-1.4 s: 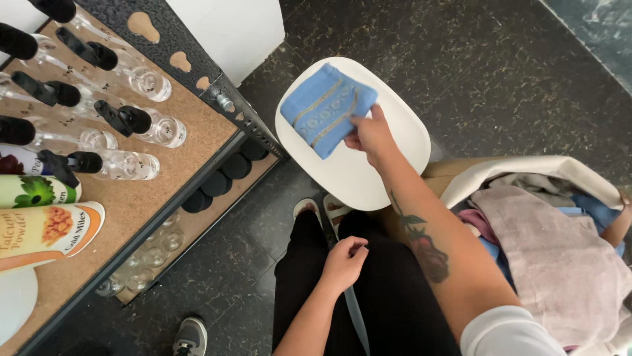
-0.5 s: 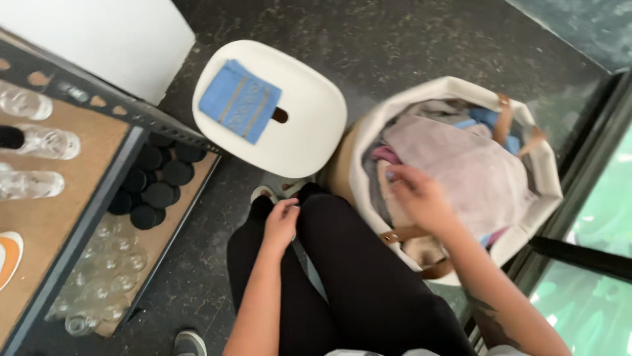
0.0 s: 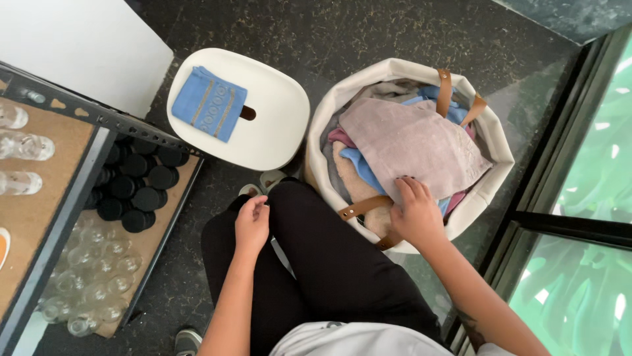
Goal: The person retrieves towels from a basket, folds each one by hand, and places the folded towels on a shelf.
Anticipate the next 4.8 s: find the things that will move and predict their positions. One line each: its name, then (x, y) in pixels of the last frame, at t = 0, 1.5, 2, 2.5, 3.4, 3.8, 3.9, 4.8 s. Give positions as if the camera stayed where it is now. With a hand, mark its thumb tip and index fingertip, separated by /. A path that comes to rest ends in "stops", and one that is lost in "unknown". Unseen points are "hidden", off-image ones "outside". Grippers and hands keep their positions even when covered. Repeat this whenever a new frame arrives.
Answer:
pale mauve embroidered towel: (417, 148) (524, 189) (402, 234) (283, 215) (262, 225) (268, 259) (276, 267) (280, 237)
left hand: (265, 205)/(265, 197) (428, 247)/(420, 176) (181, 337)/(180, 305) (65, 311)/(22, 295) (210, 291)/(212, 281) outside/(219, 348) outside (193, 251)/(195, 249)

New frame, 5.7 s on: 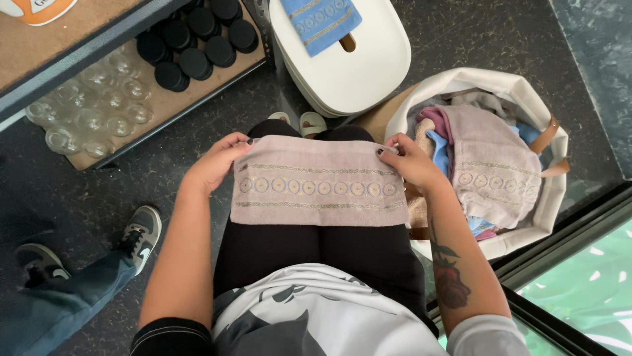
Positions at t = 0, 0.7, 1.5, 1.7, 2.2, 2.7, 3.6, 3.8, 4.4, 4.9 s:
pale mauve embroidered towel: (319, 182) (320, 180) (329, 138) (320, 167) (317, 188) (320, 195) (317, 190) stops
left hand: (251, 146)/(251, 144) (249, 139)/(251, 144) (222, 145)/(221, 130) (224, 197)/(226, 194) (233, 234)/(233, 225) (231, 201)/(225, 190) (249, 187)/(236, 153) (248, 186)/(235, 152) (241, 212)/(232, 222) (236, 223)/(228, 233)
right hand: (382, 155)/(385, 151) (389, 151)/(387, 148) (445, 149)/(442, 135) (422, 193)/(417, 189) (407, 223)/(402, 217) (409, 198)/(407, 189) (382, 183)/(394, 150) (380, 186)/(393, 150) (390, 201)/(402, 202) (397, 204)/(405, 214)

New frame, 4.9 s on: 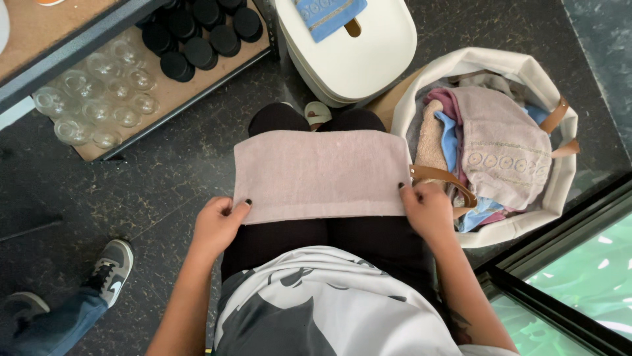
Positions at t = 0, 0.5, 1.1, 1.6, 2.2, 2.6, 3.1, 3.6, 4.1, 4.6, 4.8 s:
pale mauve embroidered towel: (322, 176) (319, 178) (323, 178) (368, 161) (371, 168) (368, 169) (364, 173) (367, 171) (367, 174) stops
left hand: (245, 207)/(237, 217) (251, 183)/(251, 183) (296, 163)/(281, 136) (403, 188)/(387, 141) (337, 210)/(356, 191) (339, 213)/(356, 202) (336, 220)/(347, 206) (349, 216)/(342, 194) (342, 182)/(328, 156) (332, 145)/(328, 144) (334, 144)/(327, 132)
right hand: (405, 188)/(413, 198) (356, 164)/(361, 139) (331, 164)/(331, 137) (388, 156)/(384, 143) (404, 166)/(408, 137) (401, 171)/(404, 155) (370, 151)/(377, 129) (382, 168)/(402, 137) (397, 192)/(411, 170) (393, 199)/(401, 196) (389, 200)/(407, 188)

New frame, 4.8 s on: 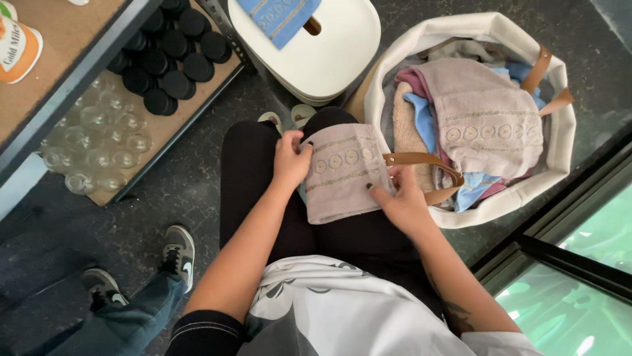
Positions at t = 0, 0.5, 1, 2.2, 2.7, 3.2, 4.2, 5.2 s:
pale mauve embroidered towel: (346, 172) (348, 177) (352, 161) (340, 73) (311, 10) outside outside outside
left hand: (309, 144)/(301, 134) (378, 135)/(362, 132) (317, 131)/(339, 105) (277, 67)/(276, 71) (303, 53)/(308, 52) (269, 14)/(252, 7) (260, 8)/(223, 4) (278, 31)/(245, 12)
right hand: (371, 191)/(389, 174) (378, 192)/(385, 167) (377, 196)/(390, 154) (357, 101)/(368, 85) outside outside (305, 2)/outside outside

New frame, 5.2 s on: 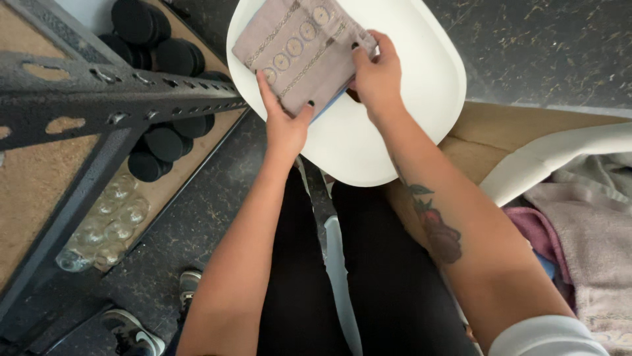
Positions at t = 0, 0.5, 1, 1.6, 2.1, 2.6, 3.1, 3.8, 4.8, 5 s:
pale mauve embroidered towel: (299, 51) (296, 53) (309, 61) stops
pale mauve embroidered towel: (592, 259) (592, 259) (592, 259) (592, 259) (592, 259) (592, 259) (592, 259) outside outside outside
left hand: (309, 103)/(257, 70) (307, 108)/(263, 77) (319, 216)/(298, 176) (293, 287)/(286, 269) (290, 287)/(281, 267) (288, 308)/(276, 280) (285, 308)/(275, 282) (281, 297)/(264, 275) outside outside
right hand: (361, 49)/(361, 36) (357, 54)/(375, 40) (399, 169)/(402, 147) (571, 354)/(574, 343) (602, 343)/(604, 328) (585, 331)/(596, 324) outside/(596, 353) outside unknown

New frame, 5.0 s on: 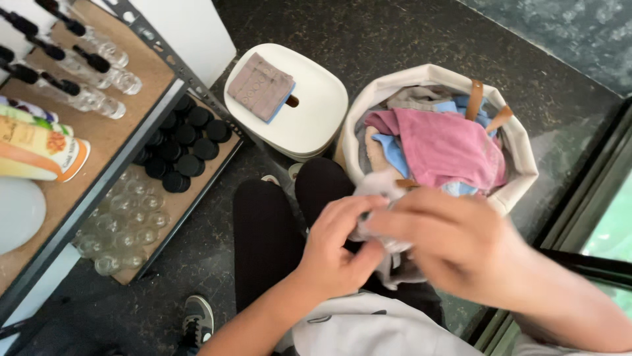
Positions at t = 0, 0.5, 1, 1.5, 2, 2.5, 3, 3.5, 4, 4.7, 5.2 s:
pale mauve embroidered towel: (387, 222) (368, 213) (453, 159) (399, 172) (345, 208) (347, 203) (347, 198) (310, 145) (281, 198) (302, 229) (312, 211)
left hand: (372, 239)/(377, 200) (336, 219)/(342, 191) (325, 224)/(330, 208) (332, 266)/(341, 238) (295, 280)/(308, 250) (292, 262)/(298, 236) (293, 243)/(293, 225) (210, 164)/(208, 153) (191, 260)/(194, 244) (224, 249)/(229, 252) (233, 208)/(234, 207)
right hand: (431, 219)/(381, 220) (385, 215)/(351, 210) (530, 131)/(507, 100) (458, 47)/(422, 31) (338, 177)/(325, 168) (407, 264)/(384, 234) (417, 257)/(399, 240) (399, 115)/(377, 110) (406, 181)/(380, 186) (377, 202)/(363, 196) (357, 163)/(348, 155)

